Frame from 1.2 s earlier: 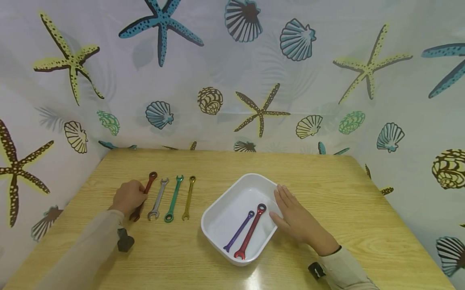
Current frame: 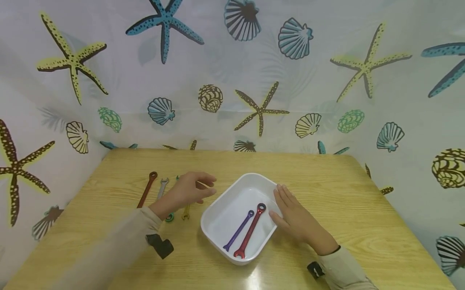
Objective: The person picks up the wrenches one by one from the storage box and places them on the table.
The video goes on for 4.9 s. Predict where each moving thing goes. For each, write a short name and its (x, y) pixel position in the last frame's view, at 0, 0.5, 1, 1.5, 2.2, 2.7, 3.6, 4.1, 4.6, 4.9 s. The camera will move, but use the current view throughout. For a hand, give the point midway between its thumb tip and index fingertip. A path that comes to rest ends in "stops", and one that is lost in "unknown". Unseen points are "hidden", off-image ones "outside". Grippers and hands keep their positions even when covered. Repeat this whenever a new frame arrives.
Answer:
purple wrench: (240, 230) (240, 230) (240, 230) (241, 228) (239, 234) (240, 233) (201, 194) (158, 187) (135, 188) (129, 192)
left hand: (218, 184) (242, 211) (245, 222) (243, 223) (241, 228) (245, 226) (208, 187) (168, 179) (145, 181) (139, 186)

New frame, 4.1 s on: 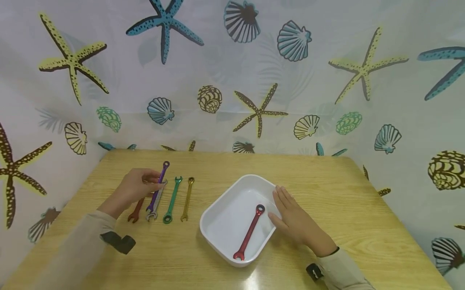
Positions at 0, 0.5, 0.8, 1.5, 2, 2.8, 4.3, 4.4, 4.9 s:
purple wrench: (158, 186) (135, 188) (129, 191) (130, 194) (130, 194) (127, 195) (131, 189) stops
left hand: (168, 179) (145, 181) (138, 186) (138, 190) (138, 192) (137, 188) (248, 217) (250, 220) (254, 225)

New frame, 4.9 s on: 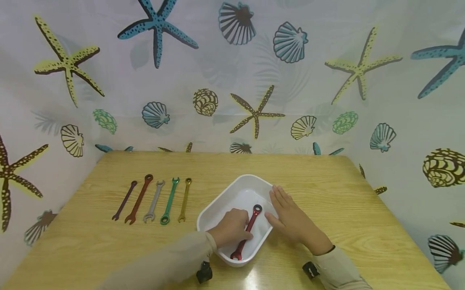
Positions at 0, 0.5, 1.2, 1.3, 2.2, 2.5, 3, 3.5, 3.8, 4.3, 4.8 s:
red wrench: (247, 232) (247, 231) (248, 231) (247, 231) (248, 225) (241, 212) (199, 192) (142, 191) (123, 192) (114, 199) (115, 198)
left hand: (250, 228) (249, 227) (250, 228) (250, 228) (252, 219) (245, 206) (205, 185) (152, 181) (133, 185) (124, 193) (125, 193)

